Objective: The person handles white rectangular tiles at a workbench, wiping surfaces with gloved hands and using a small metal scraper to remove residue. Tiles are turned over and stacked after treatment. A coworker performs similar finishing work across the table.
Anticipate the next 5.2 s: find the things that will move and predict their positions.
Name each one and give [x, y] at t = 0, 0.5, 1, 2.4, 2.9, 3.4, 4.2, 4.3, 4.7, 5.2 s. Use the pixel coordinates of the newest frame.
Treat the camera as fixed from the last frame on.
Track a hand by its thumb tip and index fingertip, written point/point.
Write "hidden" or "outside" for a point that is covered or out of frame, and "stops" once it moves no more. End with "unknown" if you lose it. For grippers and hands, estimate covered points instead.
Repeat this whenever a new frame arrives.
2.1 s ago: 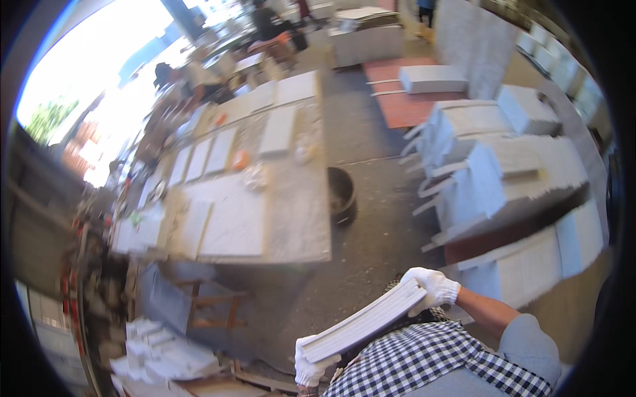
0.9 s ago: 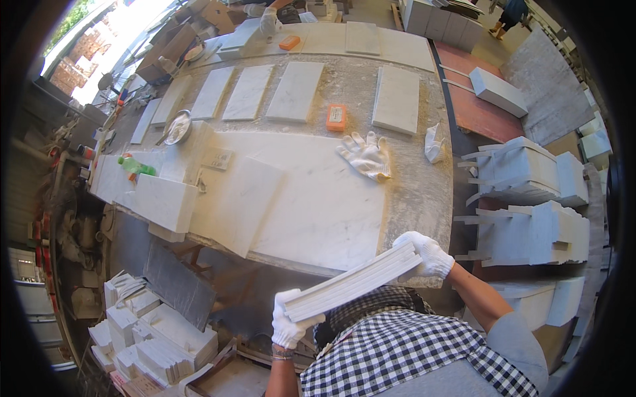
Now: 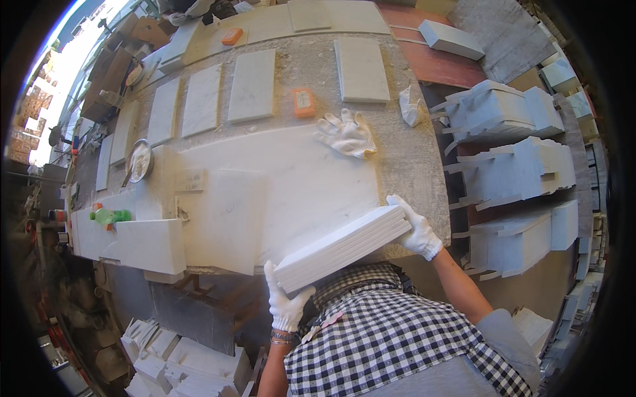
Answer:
stack of white marble tiles: [342, 249] [340, 249] [342, 247] [339, 244] [339, 238] [295, 265] [137, 247] [138, 246] [140, 245] [159, 244]
left hand: [312, 290]/[265, 264] [320, 280]/[274, 259] [310, 283]/[268, 260] [302, 276]/[270, 255] [308, 261]/[294, 250] [269, 273]/[261, 261] [132, 234]/[139, 239] [129, 232]/[137, 243] [131, 230]/[130, 239] [234, 251]/[213, 210]
right hand: [387, 236]/[392, 198] [385, 244]/[393, 190] [381, 251]/[395, 198] [380, 242]/[380, 190] [379, 219]/[378, 196] [365, 260]/[369, 224] [196, 236]/[205, 232] [201, 236]/[210, 233] [201, 236]/[211, 236] [248, 204]/[256, 208]

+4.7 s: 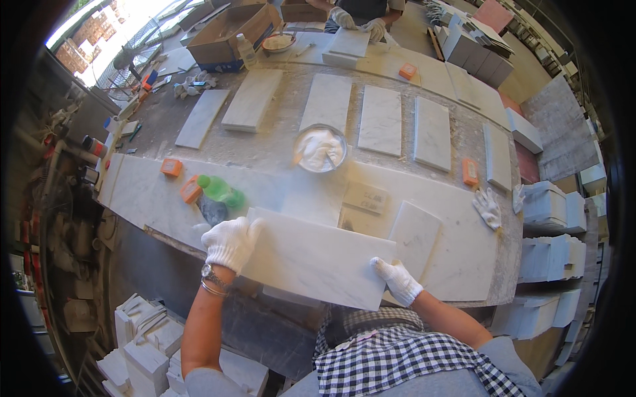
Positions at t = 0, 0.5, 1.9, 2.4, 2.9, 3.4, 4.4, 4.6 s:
left hand: [260, 225]/[243, 232] [417, 284]/[410, 242] [278, 206]/[261, 216] [282, 204]/[266, 215] [276, 203]/[265, 205] [290, 258]/[280, 217] [276, 273]/[248, 239] [265, 265]/[245, 232]
right hand: [372, 261]/[365, 261] [440, 245]/[413, 245] [316, 257]/[334, 240] [319, 244]/[339, 243] [314, 236]/[333, 235] [317, 255]/[343, 222] [227, 249]/[237, 204] [208, 283]/[212, 235]

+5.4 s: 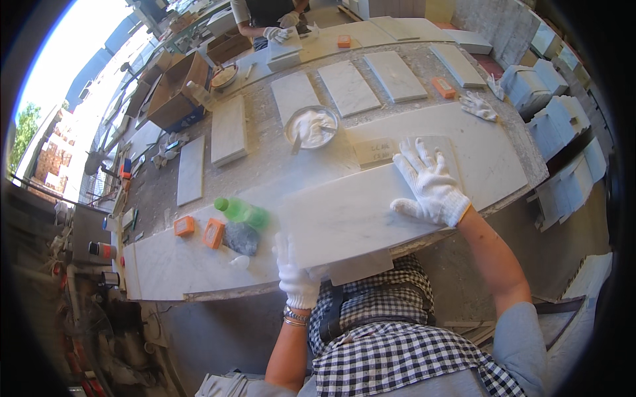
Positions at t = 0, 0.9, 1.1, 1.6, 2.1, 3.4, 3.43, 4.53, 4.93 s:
white marble tile: [356, 215] [356, 215] [367, 216] [379, 241] [411, 238] [398, 75] stops
left hand: [323, 256]/[294, 236] [300, 290]/[295, 278] [334, 277]/[339, 271] [361, 262]/[368, 258] [409, 282]/[404, 277] [342, 249]/[319, 215] [342, 247]/[318, 214] [244, 284]/[248, 266] [245, 287]/[246, 272]
right hand: [392, 204]/[402, 157] [408, 162]/[420, 137] [415, 158]/[417, 137] [442, 213]/[446, 201] [479, 267]/[456, 250] [411, 90]/[407, 104] [413, 92]/[411, 106] [282, 295]/[261, 247] [390, 224]/[403, 179]

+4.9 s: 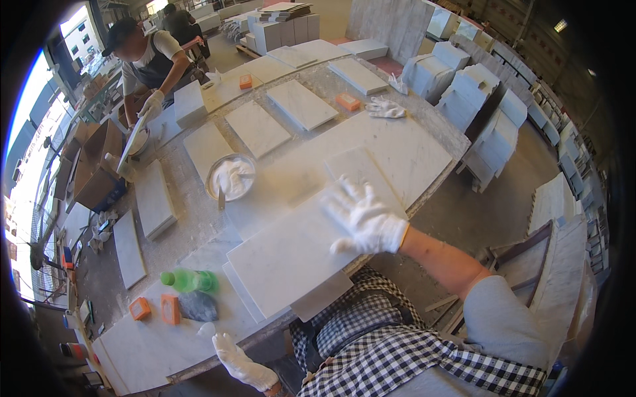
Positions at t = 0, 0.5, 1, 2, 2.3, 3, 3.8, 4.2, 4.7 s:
white marble tile: [298, 250] [298, 250] [298, 250] [298, 250] [298, 250] [298, 250] [298, 250] [304, 249] [325, 268]
left hand: [221, 353]/[216, 338] [227, 333]/[224, 316] [224, 338]/[223, 323] [243, 317]/[237, 302] [241, 329]/[235, 318] [244, 333]/[238, 321] [192, 327]/[179, 314] [283, 319]/[297, 321] [332, 301]/[339, 300]
right hand: [334, 247]/[332, 201] [334, 234]/[335, 184] [240, 318]/[215, 282] [349, 233]/[348, 183] [288, 265]/[278, 213] [320, 277]/[302, 226] [282, 318]/[253, 278] [307, 250]/[301, 209] [348, 250]/[345, 216]

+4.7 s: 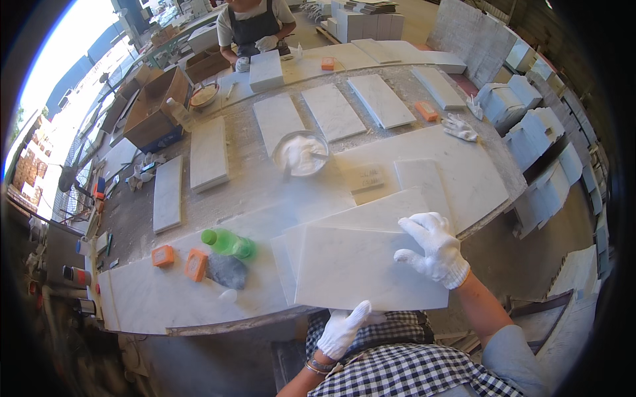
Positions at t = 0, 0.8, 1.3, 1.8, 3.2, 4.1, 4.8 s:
white marble tile: [373, 269] [399, 250] [437, 154] [388, 99] stops
left hand: [367, 303]/[371, 304] [407, 291]/[399, 282] [354, 261]/[331, 237] [349, 281]/[330, 252] [350, 328]/[345, 318] [341, 323]/[338, 317] [343, 327]/[339, 316]
right hand: [399, 258]/[406, 224] [478, 272]/[453, 254] [477, 183]/[459, 176] [413, 107]/[405, 108] [324, 269]/[321, 212] [422, 220]/[438, 175] [315, 292]/[299, 242]

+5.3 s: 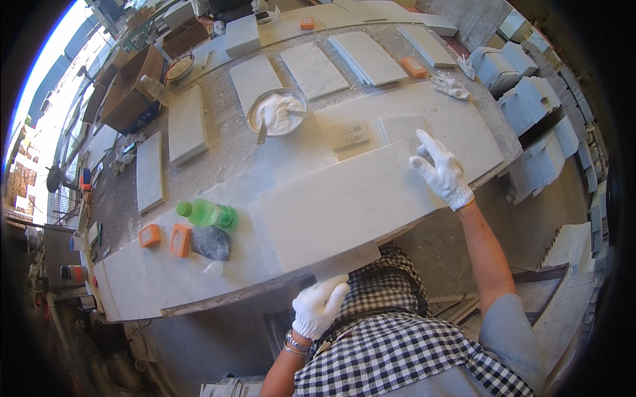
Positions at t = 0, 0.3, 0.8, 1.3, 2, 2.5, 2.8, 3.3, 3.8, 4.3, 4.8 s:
white marble tile: [345, 204] [348, 204] [348, 229] [354, 251] [420, 140] [387, 61] [373, 55] [372, 60] stops
left hand: [345, 286]/[343, 278] [355, 280]/[353, 270] [349, 264]/[359, 269] [345, 283]/[341, 270] [288, 227]/[266, 209] [305, 240]/[280, 214] [306, 245]/[281, 216] [303, 231]/[281, 205] [289, 263]/[267, 241] [247, 270]/[229, 248] [282, 255]/[263, 231]
right hand: [411, 160]/[419, 134] [393, 156]/[396, 136] [434, 206]/[436, 194] [430, 266]/[408, 251] [466, 194]/[447, 181] [401, 79]/[392, 78] [386, 71]/[378, 78] [397, 114]/[397, 119] [355, 193]/[365, 146] [258, 263]/[243, 236] [355, 216]/[364, 167]

